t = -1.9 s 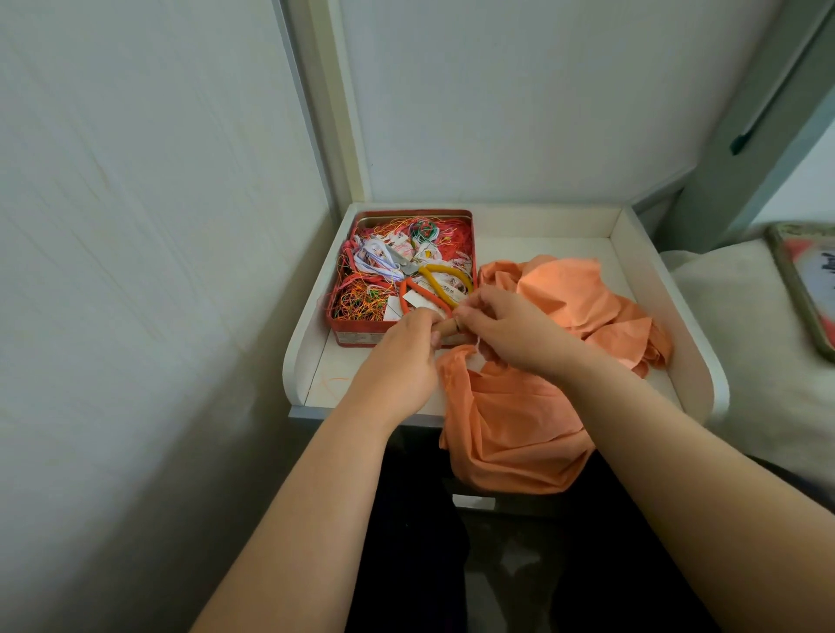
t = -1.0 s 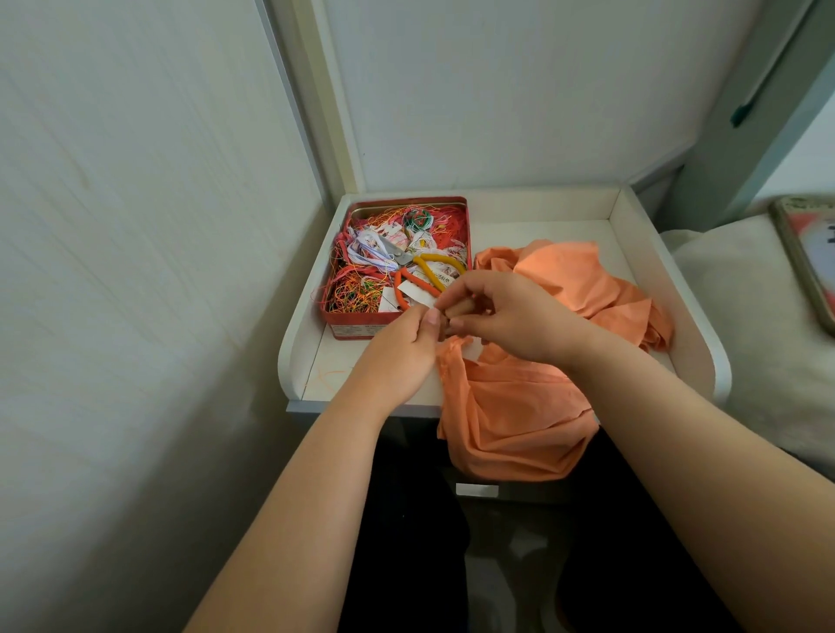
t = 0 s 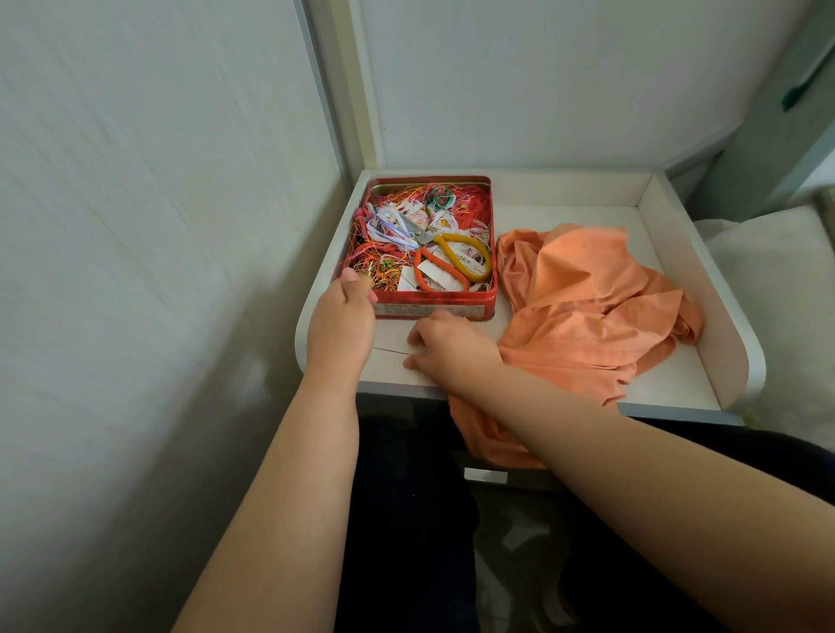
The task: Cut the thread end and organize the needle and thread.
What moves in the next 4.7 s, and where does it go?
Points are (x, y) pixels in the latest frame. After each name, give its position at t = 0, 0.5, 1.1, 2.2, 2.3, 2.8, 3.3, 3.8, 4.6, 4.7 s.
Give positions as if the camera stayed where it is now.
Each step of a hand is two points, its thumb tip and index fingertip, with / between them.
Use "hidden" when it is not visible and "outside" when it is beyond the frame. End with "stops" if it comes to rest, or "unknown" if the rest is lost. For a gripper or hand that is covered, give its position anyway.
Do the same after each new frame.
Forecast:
wooden needle case body: hidden hidden (414, 287) (439, 277) (440, 279) (449, 290) (450, 287) (460, 281) (447, 277) (444, 278)
wooden needle case cap: hidden hidden hidden (502, 255) (500, 257) (484, 272) (482, 273) (502, 270) (478, 269) (479, 264)
sewing needle: (391, 351) (421, 316) (466, 264) hidden hidden hidden hidden hidden hidden hidden
left hand: (348, 262)/(374, 299) (358, 271)/(374, 293) (420, 291)/(416, 274) (442, 280)/(444, 268) (444, 282)/(445, 267) (461, 292)/(463, 279) (462, 289)/(461, 274) (473, 286)/(471, 271) (457, 281)/(458, 267) (455, 284)/(453, 270)
right hand: (401, 355)/(409, 334) (419, 352)/(417, 334) (494, 255)/(479, 254) (490, 268)/(488, 241) (495, 266)/(477, 238) (492, 280)/(476, 260) (478, 269)/(480, 263) (500, 210)/(498, 306) (478, 248)/(477, 258) (477, 260)/(478, 262)

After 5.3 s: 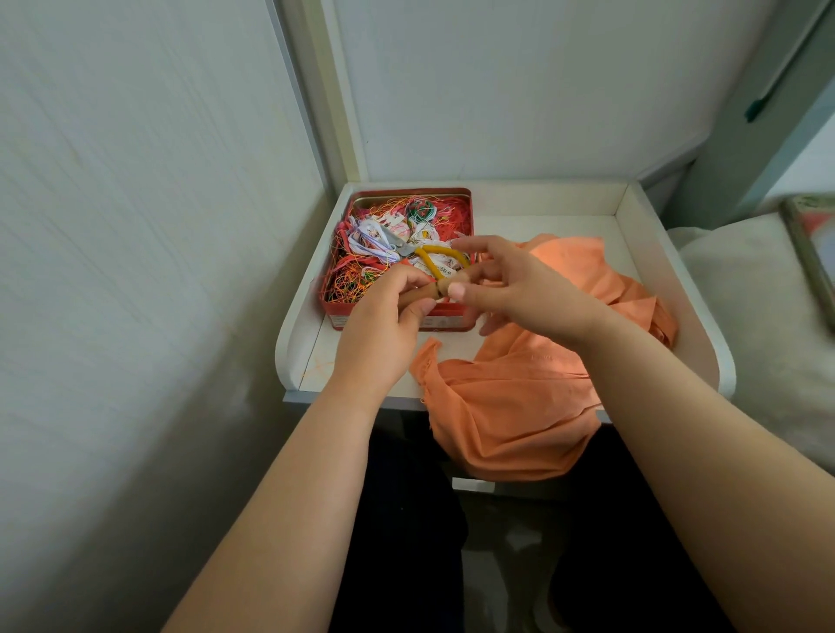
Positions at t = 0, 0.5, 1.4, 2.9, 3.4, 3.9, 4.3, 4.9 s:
red floral tin lid: (813, 253) (813, 253) (813, 253) (820, 251) (417, 201) (402, 241) (408, 251) (447, 254)
orange cloth garment: (535, 360) (535, 360) (535, 360) (535, 360) (535, 360) (535, 360) (552, 346) (578, 342)
left hand: (428, 298)/(430, 285) (431, 301)/(432, 283) (428, 301)/(434, 284) (557, 264)/(550, 225) (364, 263)/(324, 253) (357, 278)/(315, 278) (377, 273)/(374, 269) (559, 347)/(571, 322)
right hand: (449, 278)/(449, 260) (454, 267)/(459, 320) (464, 259)/(463, 332) (604, 322)/(593, 259) (418, 292)/(488, 221) (427, 304)/(475, 258) (433, 423)/(438, 359) (595, 281)/(580, 278)

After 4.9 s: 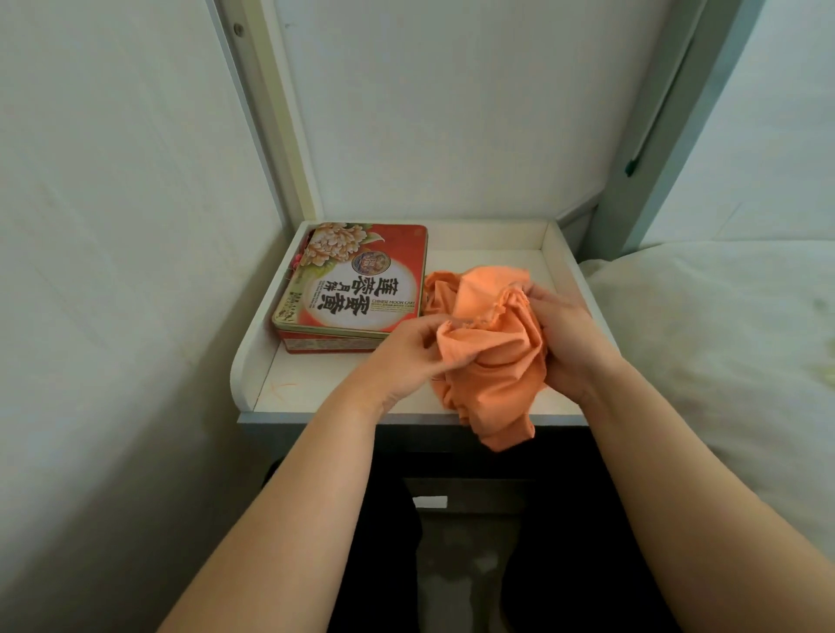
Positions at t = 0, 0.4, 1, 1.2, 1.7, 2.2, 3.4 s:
orange cloth garment: (491, 350) (511, 366) (532, 375) (530, 376) (537, 382) (547, 360) (547, 297)
left hand: (478, 356)/(486, 335) (510, 285)/(479, 314) (552, 342)/(530, 318) (545, 330)/(542, 313) (558, 313)/(543, 332) (560, 279)/(554, 275) (426, 176)/(452, 209)
right hand: (505, 301)/(493, 299) (509, 304)/(511, 353) (563, 303)/(539, 328) (572, 304)/(544, 327) (573, 287)/(546, 296) (625, 255)/(572, 259) (628, 190)/(582, 220)

